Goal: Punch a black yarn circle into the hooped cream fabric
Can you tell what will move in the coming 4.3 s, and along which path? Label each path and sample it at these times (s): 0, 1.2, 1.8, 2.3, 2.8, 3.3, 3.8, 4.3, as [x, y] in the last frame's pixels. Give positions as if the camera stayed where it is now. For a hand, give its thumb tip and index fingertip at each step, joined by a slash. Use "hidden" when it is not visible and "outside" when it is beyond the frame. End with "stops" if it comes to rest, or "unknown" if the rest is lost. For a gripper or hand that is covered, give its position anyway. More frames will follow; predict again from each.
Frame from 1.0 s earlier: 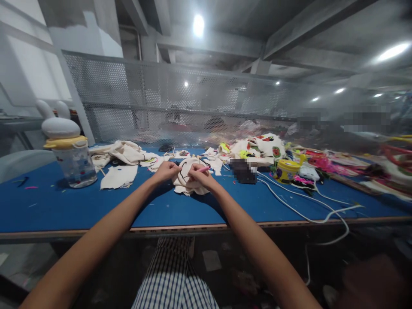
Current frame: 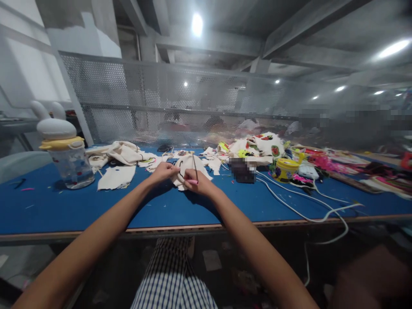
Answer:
pink punch needle: [192, 182] [190, 182] [198, 175] [190, 183] [198, 172] [201, 171] [197, 175] [194, 178]

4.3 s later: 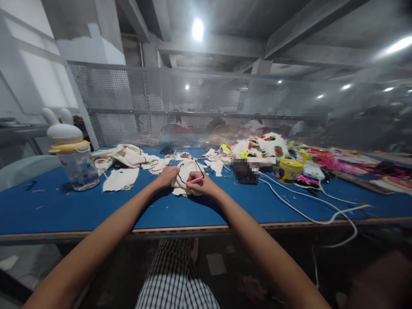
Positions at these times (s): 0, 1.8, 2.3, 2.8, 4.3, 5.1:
hooped cream fabric: [185, 176] [179, 173] hidden hidden [160, 171] [160, 171]
pink punch needle: [196, 179] [190, 170] [184, 173] [173, 180] stops
black yarn: [200, 168] [206, 164] [198, 149] [207, 182] [192, 185] [182, 175]
left hand: [180, 167]/[176, 175] [169, 157]/[171, 165] unknown
right hand: [188, 186]/[189, 185] [205, 167]/[212, 155] [227, 162]/[240, 156] [222, 162]/[227, 152] [225, 166]/[221, 153] [233, 167]/[245, 163]

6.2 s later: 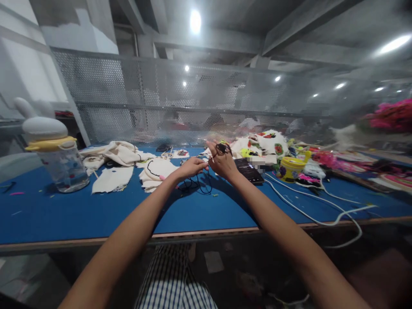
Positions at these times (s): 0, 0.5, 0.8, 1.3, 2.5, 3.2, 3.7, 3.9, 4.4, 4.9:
black yarn: [198, 180] [174, 169] [200, 171] [188, 176] [197, 172] [171, 171] [186, 172] [181, 171] [192, 171] [200, 171]
left hand: [211, 163]/[208, 170] [174, 135]/[177, 136] [214, 154]/[211, 155] [199, 145]/[198, 154] [212, 163]/[211, 154] [174, 134]/[175, 144] [196, 139]/[196, 151] [184, 132]/[189, 143] [183, 134]/[189, 140] [192, 138]/[199, 144]
right hand: [209, 158]/[204, 145] [255, 150]/[258, 144] [213, 153]/[209, 144] [236, 150]/[237, 142] [208, 158]/[204, 149] [229, 153]/[228, 147] [208, 160]/[208, 164] [212, 160]/[209, 158] [205, 159]/[206, 164] [195, 167]/[196, 170]

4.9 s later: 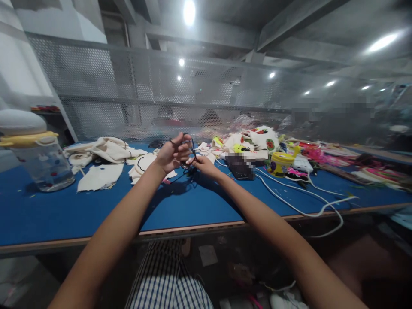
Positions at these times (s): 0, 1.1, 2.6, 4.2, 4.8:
black yarn: [191, 167] [188, 169] [190, 169] [172, 175] [183, 174]
left hand: [182, 134]/[188, 140] [202, 157]/[199, 146] [196, 154]/[193, 157] [150, 147]/[146, 143] [192, 157]/[198, 154]
right hand: [187, 163]/[188, 167] [201, 155]/[205, 157] [201, 155]/[200, 156] [260, 143]/[266, 145] [281, 141]/[283, 145]

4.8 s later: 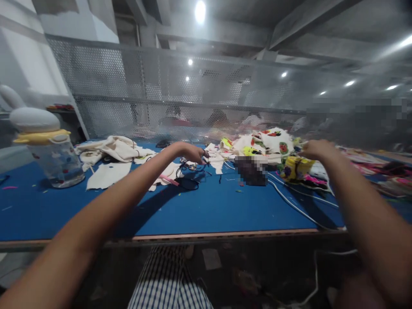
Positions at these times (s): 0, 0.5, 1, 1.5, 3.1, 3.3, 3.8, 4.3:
hooped cream fabric: [165, 175] [165, 175] [157, 171] [171, 175] hidden [180, 172] stops
pink punch needle: [170, 180] [170, 180] [170, 180] [170, 180] [199, 173] [201, 176] [207, 187] [206, 186]
black yarn: [191, 176] [197, 183] [197, 183] [197, 183] [197, 183] [197, 183] [225, 182] [225, 181]
left hand: [200, 159]/[207, 156] [183, 138]/[187, 140] [155, 161]/[151, 162] [164, 163]/[165, 164] unknown
right hand: [298, 145]/[299, 149] [221, 146]/[217, 140] [183, 164]/[186, 160] [233, 164]/[249, 157] [187, 177]/[193, 176] [190, 174]/[190, 171] [192, 187]/[199, 188] [193, 187]/[199, 187]

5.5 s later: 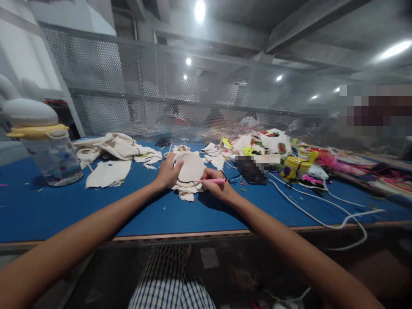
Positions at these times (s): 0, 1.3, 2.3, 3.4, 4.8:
pink punch needle: [214, 180] [205, 183] [213, 179] [222, 172] [225, 169]
black yarn: [231, 178] [227, 178] [232, 177] [237, 176] [251, 189]
right hand: [202, 182]/[205, 184] [196, 184]/[198, 185] [201, 180]/[204, 183] [209, 173]/[212, 178] [213, 169]/[215, 175]

